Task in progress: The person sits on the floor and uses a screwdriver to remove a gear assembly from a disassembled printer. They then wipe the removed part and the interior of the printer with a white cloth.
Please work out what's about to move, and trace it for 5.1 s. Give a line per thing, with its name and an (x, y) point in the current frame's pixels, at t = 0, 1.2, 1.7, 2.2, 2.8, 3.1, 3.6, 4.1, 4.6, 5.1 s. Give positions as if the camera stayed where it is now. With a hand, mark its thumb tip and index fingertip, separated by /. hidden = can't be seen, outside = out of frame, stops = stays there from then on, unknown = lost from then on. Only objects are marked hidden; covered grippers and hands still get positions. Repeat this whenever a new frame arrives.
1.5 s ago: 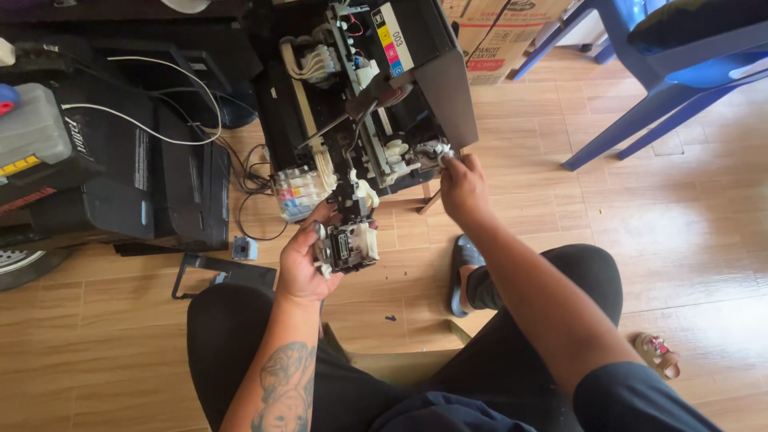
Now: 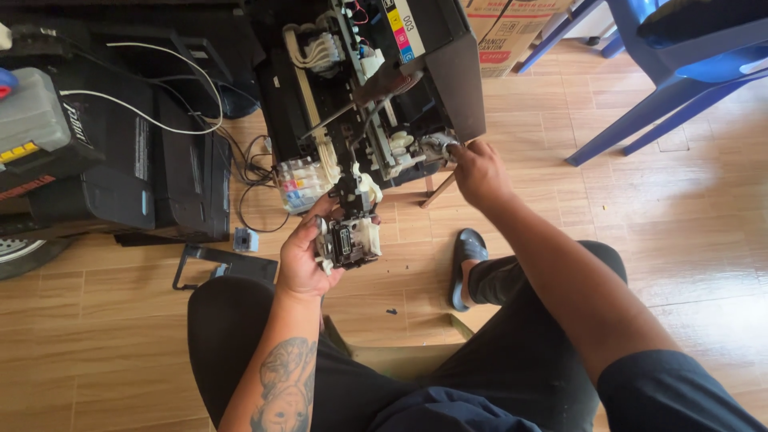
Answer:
black and white printer gear assembly: (352, 224) (347, 223) (343, 223) (309, 213) (303, 216) stops
crumpled white cloth: (446, 144) (445, 144) (439, 144) (405, 190) (383, 182) (377, 202) (356, 186) (379, 215) (361, 191) (378, 208)
left hand: (312, 221)/(351, 185) (309, 221)/(346, 187) (302, 221)/(336, 187) (261, 220)/(294, 181) (253, 220)/(284, 181) (251, 221)/(280, 181) (255, 225)/(293, 182) stops
right hand: (462, 163)/(451, 147) (454, 153)/(445, 140) (454, 154)/(441, 135) (405, 200)/(405, 186) (392, 194)/(390, 175) (384, 209)/(378, 201) (362, 191)/(364, 186) (380, 215)/(383, 210) (366, 193)/(363, 191) (377, 208)/(379, 202)

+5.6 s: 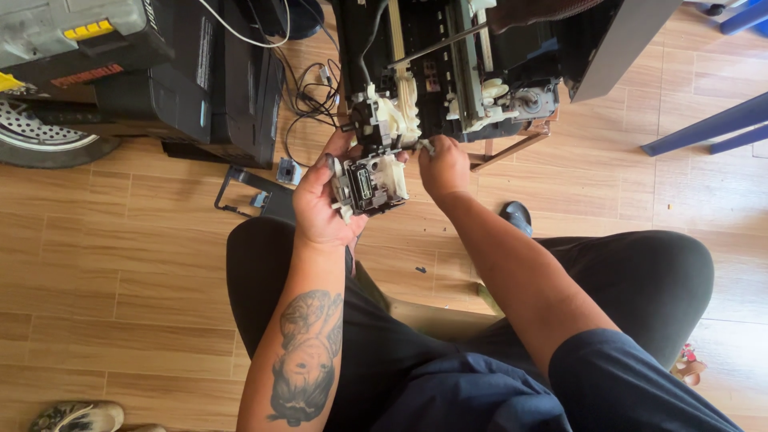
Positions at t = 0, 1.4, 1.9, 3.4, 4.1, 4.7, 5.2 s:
crumpled white cloth: (425, 146) (438, 171) (456, 177) (449, 131) (456, 140) (495, 132) (510, 138)
left hand: (321, 157)/(362, 116) (322, 153)/(358, 114) (321, 156)/(363, 112) (329, 164)/(366, 125) (335, 164)/(373, 124) (332, 164)/(368, 124) (332, 171)/(374, 130)
right hand: (425, 147)/(431, 143) (437, 175)/(436, 171) (462, 163)/(444, 160) (446, 149)/(444, 136) (459, 152)/(464, 145) (483, 141)/(477, 138) (503, 143)/(507, 143)

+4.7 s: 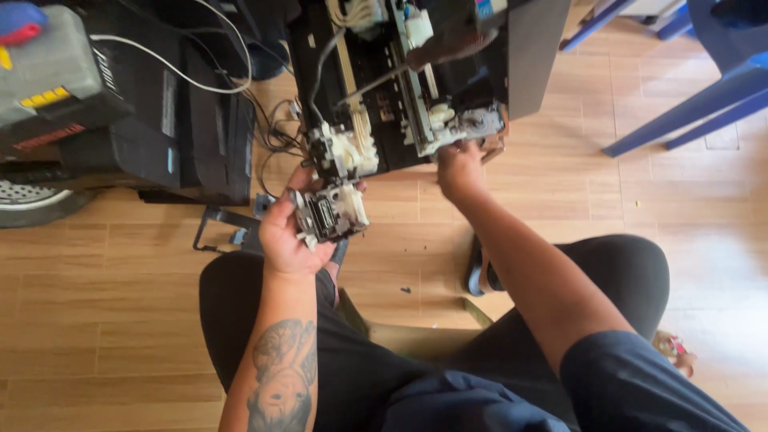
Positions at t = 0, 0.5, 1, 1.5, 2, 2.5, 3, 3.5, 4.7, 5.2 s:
black and white printer gear assembly: (332, 192) (336, 198) (339, 201) (343, 228) (363, 218) (374, 209) (368, 200) (374, 200) (382, 217) (368, 213)
crumpled white cloth: (454, 148) (472, 152) (429, 205) (370, 270) (386, 254) (420, 236) (410, 218) (408, 201) (383, 201) (471, 194)
left hand: (285, 194)/(318, 154) (286, 201)/(323, 159) (288, 207)/(323, 166) (298, 250)/(308, 172) (319, 229)/(346, 162) (339, 221)/(353, 154) (336, 222)/(350, 149) (344, 223)/(355, 143) (379, 229)/(362, 166) (335, 225)/(340, 172)
right hand: (444, 158)/(438, 155) (465, 157)/(469, 157) (443, 211)/(442, 193) (389, 297)/(363, 290) (413, 282)/(383, 279) (433, 260)/(415, 241) (438, 247)/(411, 235) (428, 245)/(406, 226) (425, 224)/(387, 214) (492, 219)/(478, 194)

